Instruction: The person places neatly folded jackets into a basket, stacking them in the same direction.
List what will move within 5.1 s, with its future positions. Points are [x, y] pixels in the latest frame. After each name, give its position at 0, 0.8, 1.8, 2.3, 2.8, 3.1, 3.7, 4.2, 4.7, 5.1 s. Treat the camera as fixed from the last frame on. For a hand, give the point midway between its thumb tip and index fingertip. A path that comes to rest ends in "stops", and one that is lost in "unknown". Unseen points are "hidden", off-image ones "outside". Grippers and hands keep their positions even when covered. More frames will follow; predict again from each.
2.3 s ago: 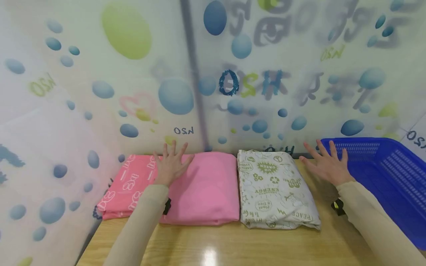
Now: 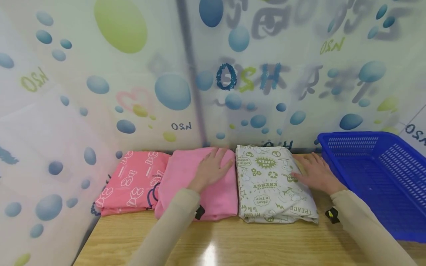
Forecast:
white folded jacket with green print: [273, 183] [273, 183] [277, 183] [278, 183] [277, 184] [275, 183] [275, 183] [277, 181] [279, 183] [286, 180]
left hand: [227, 153] [246, 166] [251, 169] [247, 170] [250, 174] [250, 175] [249, 174] [252, 172] [254, 173] [258, 170]
right hand: [289, 165] [287, 171] [291, 174] [292, 173] [293, 170] [291, 173] [290, 174] [295, 171] [298, 174] [305, 170]

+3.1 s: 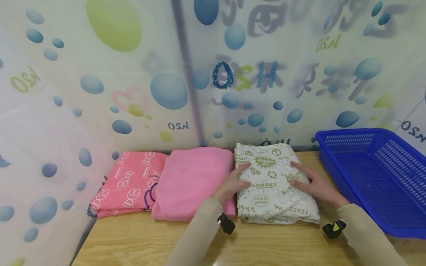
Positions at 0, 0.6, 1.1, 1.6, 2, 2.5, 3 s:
white folded jacket with green print: [273, 182] [272, 182] [274, 179] [277, 182] [283, 179] [298, 174] [316, 173]
left hand: [247, 174] [246, 173] [249, 171] [252, 172] [255, 169] [263, 163] [278, 162]
right hand: [289, 171] [288, 172] [292, 169] [296, 172] [303, 169] [317, 163] [336, 159]

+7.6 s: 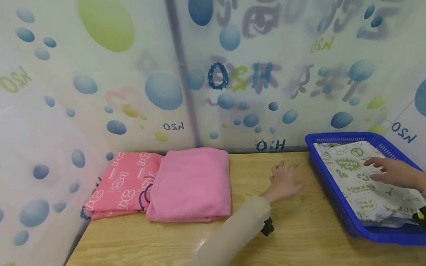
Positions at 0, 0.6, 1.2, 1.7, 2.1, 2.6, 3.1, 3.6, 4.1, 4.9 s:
plain pink folded jacket: [192, 184] [192, 184] [192, 184] [192, 184] [192, 184] [193, 185] [202, 185] [213, 186] stops
left hand: [297, 175] [275, 177] [258, 179] [209, 175] [171, 177] [162, 179] [174, 181] [180, 181] [178, 181] [177, 181]
right hand: [366, 172] [324, 171] [317, 176] [296, 166] [280, 168] [264, 173] [255, 179] [245, 180] [237, 172] [232, 171]

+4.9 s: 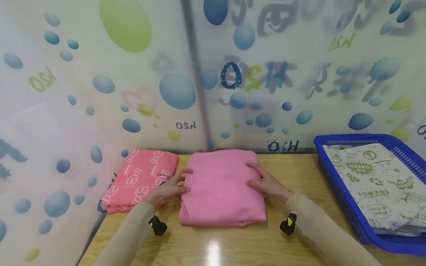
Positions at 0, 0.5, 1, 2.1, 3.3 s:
plain pink folded jacket: [223, 187] [227, 187] [238, 187] [267, 177] [306, 170]
left hand: [188, 180] [188, 178] [199, 178] [223, 166] [256, 154]
right hand: [243, 172] [248, 171] [260, 171] [294, 160] [336, 152]

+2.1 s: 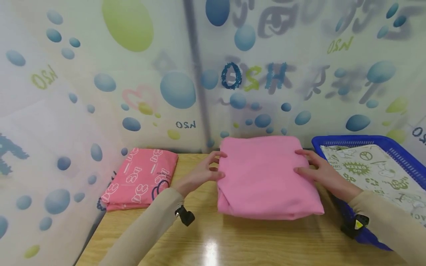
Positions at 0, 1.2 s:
plain pink folded jacket: [266, 177] [304, 170]
left hand: [222, 165] [255, 154]
right hand: [292, 160] [334, 153]

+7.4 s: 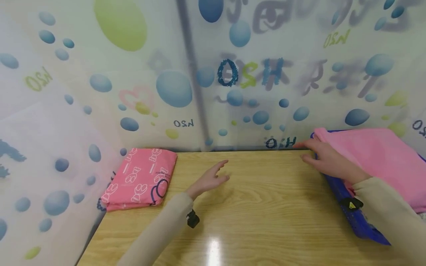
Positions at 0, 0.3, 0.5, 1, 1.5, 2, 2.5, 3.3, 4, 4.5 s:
coral folded jacket with white lettering: [140, 178] [140, 178] [140, 178] [140, 178] [140, 178] [140, 178] [140, 178] [144, 179] [148, 182] [151, 186]
left hand: [225, 168] [216, 170] [210, 172] [195, 176] [178, 173] [147, 171] [133, 176] [133, 179] [134, 180] [134, 183]
right hand: [292, 152] [279, 158] [273, 160] [258, 166] [252, 174] [251, 176] [242, 179] [203, 179] [178, 182] [175, 179]

